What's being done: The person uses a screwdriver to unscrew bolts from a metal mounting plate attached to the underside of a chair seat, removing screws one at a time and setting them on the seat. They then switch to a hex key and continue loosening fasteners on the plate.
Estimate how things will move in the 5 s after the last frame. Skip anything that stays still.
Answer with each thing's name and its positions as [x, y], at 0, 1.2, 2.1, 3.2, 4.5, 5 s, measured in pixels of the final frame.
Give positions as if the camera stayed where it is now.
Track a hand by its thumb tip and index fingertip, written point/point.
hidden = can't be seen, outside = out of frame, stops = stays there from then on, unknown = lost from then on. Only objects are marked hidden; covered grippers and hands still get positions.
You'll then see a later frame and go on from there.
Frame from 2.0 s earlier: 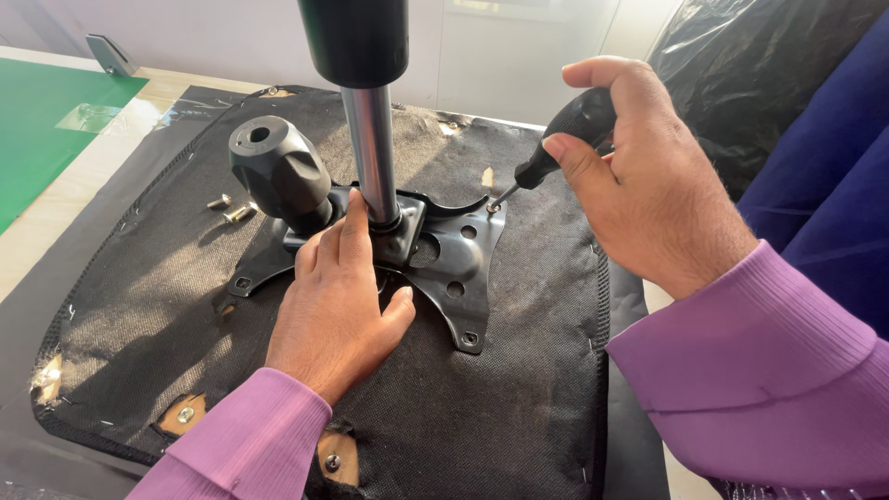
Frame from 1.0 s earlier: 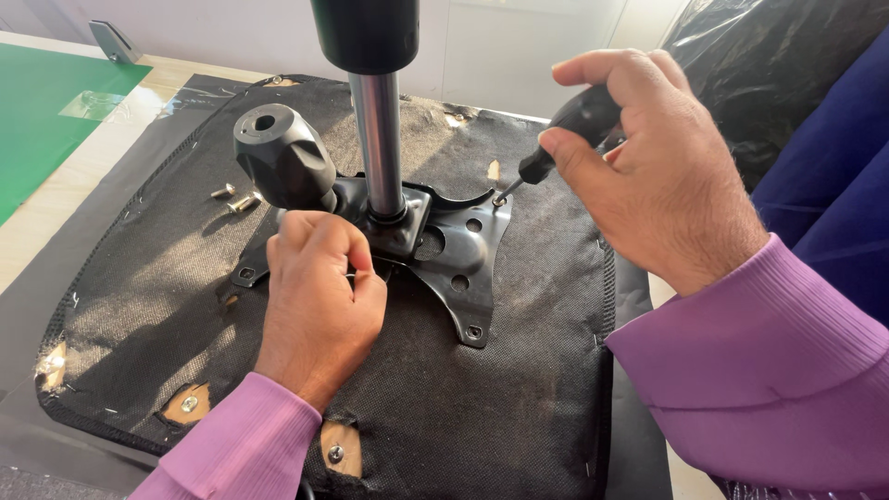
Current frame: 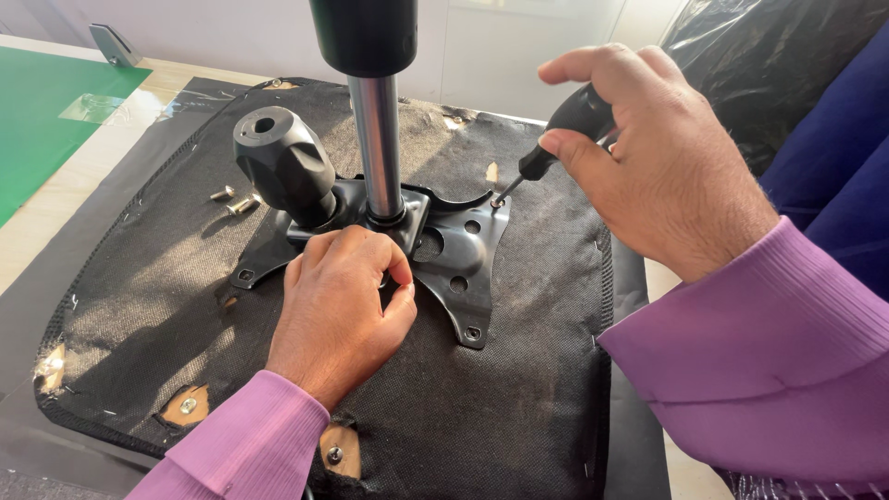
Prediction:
right hand: [550, 145]/[559, 76] [545, 137]/[570, 52] [538, 136]/[563, 60] [552, 162]/[563, 101] [540, 145]/[568, 112] [541, 146]/[567, 116]

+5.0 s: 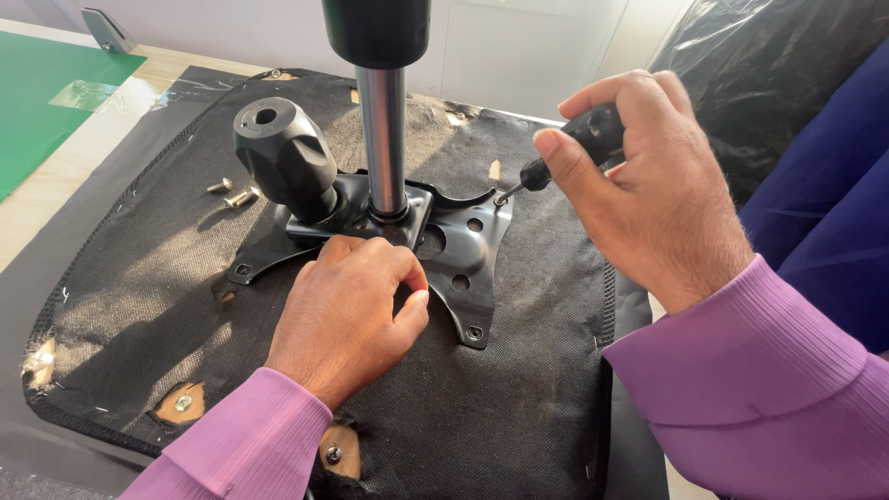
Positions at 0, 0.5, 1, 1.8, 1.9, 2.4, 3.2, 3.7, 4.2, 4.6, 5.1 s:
right hand: [551, 141]/[577, 111] [566, 142]/[597, 99] [567, 145]/[592, 85] [560, 156]/[583, 89] [559, 153]/[578, 83] [561, 155]/[586, 80] [576, 135]/[593, 93] [582, 138]/[601, 86] [574, 144]/[596, 99] [569, 145]/[595, 99] [570, 153]/[597, 89]

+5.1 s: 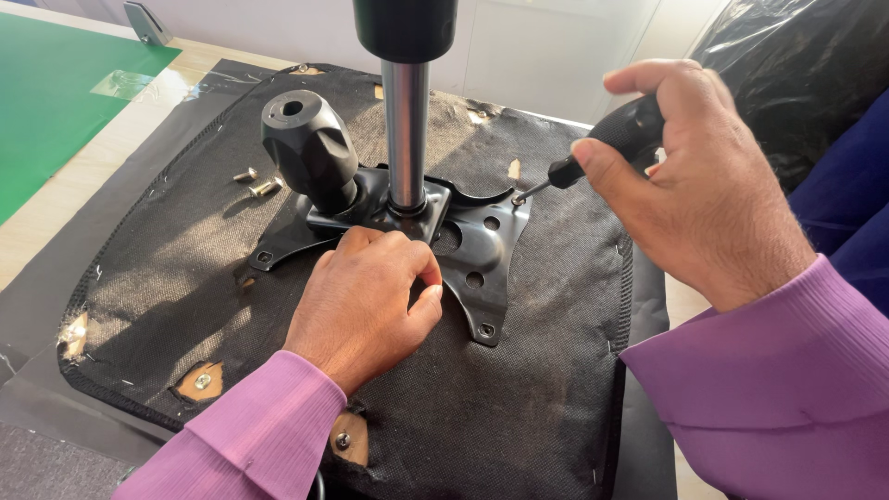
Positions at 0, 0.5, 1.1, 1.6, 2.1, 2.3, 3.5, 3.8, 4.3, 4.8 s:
right hand: [595, 152]/[626, 88] [588, 152]/[618, 100] [584, 146]/[614, 79] [582, 153]/[609, 74] [577, 153]/[596, 78] [578, 152]/[595, 83] [575, 159]/[599, 59] [571, 150]/[609, 53] [577, 151]/[607, 82] [582, 144]/[607, 81]

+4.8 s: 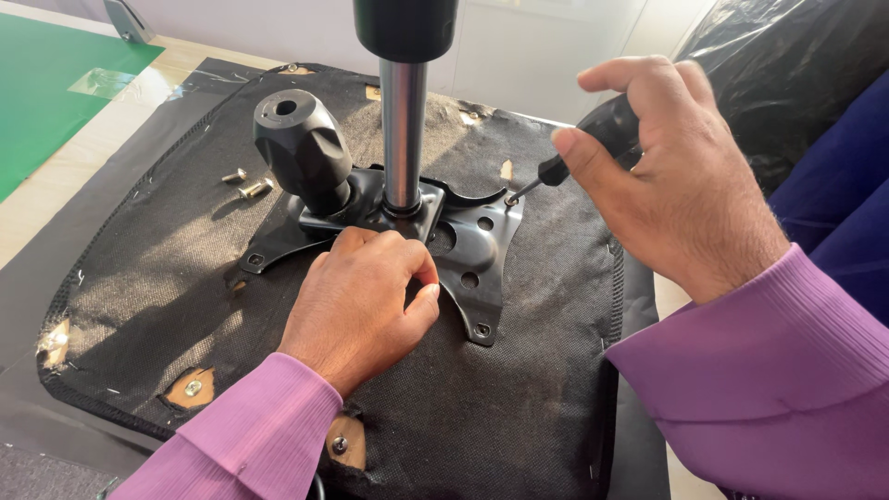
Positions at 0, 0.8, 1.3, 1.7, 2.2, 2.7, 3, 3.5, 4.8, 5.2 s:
black-handled screwdriver: [571, 156] [577, 145] [578, 148] [578, 149] [580, 152] [579, 155] [580, 153] [595, 161] [549, 245] [549, 245]
right hand: [577, 140]/[600, 77] [585, 148]/[594, 73] [581, 151]/[601, 76] [586, 143]/[620, 51] [584, 146]/[610, 75] [587, 143]/[605, 61] [591, 154]/[616, 55] [618, 142]/[646, 111] [510, 202]/[516, 190] [512, 202]/[520, 200]

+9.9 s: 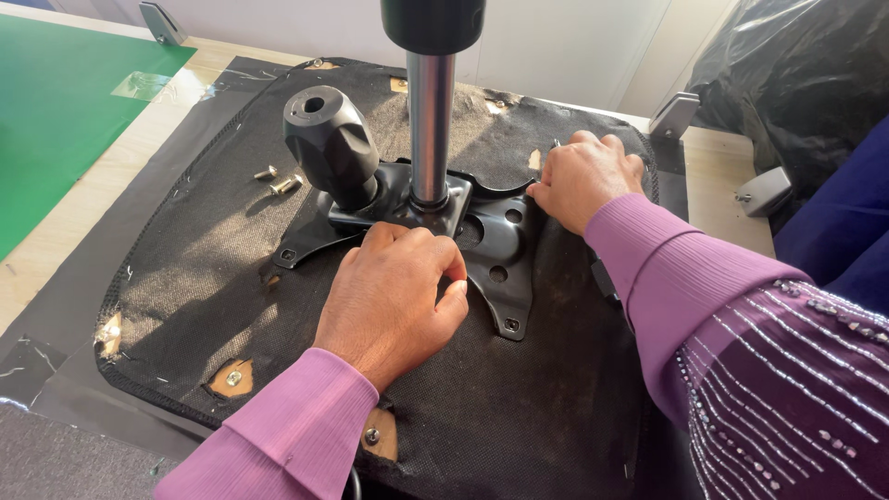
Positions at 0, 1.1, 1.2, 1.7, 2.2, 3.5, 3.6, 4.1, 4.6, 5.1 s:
black-handled screwdriver: [597, 269] [597, 269] [597, 269] [597, 269] [602, 233] [602, 212] stops
silver bolt: hidden [537, 191] [538, 191] [542, 191] [542, 191] hidden hidden hidden [567, 198] hidden
left hand: [459, 287]/[451, 281] [458, 286]/[452, 280] [458, 287]/[450, 281] [459, 288]/[453, 282] [548, 262]/[551, 251] [546, 185]/[543, 178] [548, 190]/[540, 176] [559, 184]/[556, 182] [556, 193]/[549, 188] [554, 199]/[544, 164]
right hand: [530, 193]/[546, 196] [540, 197]/[542, 199] [539, 199]/[543, 200] [554, 202]/[559, 197] [609, 243]/[612, 229] [562, 306]/[580, 240] [563, 305]/[581, 239] [565, 304]/[575, 253] stops

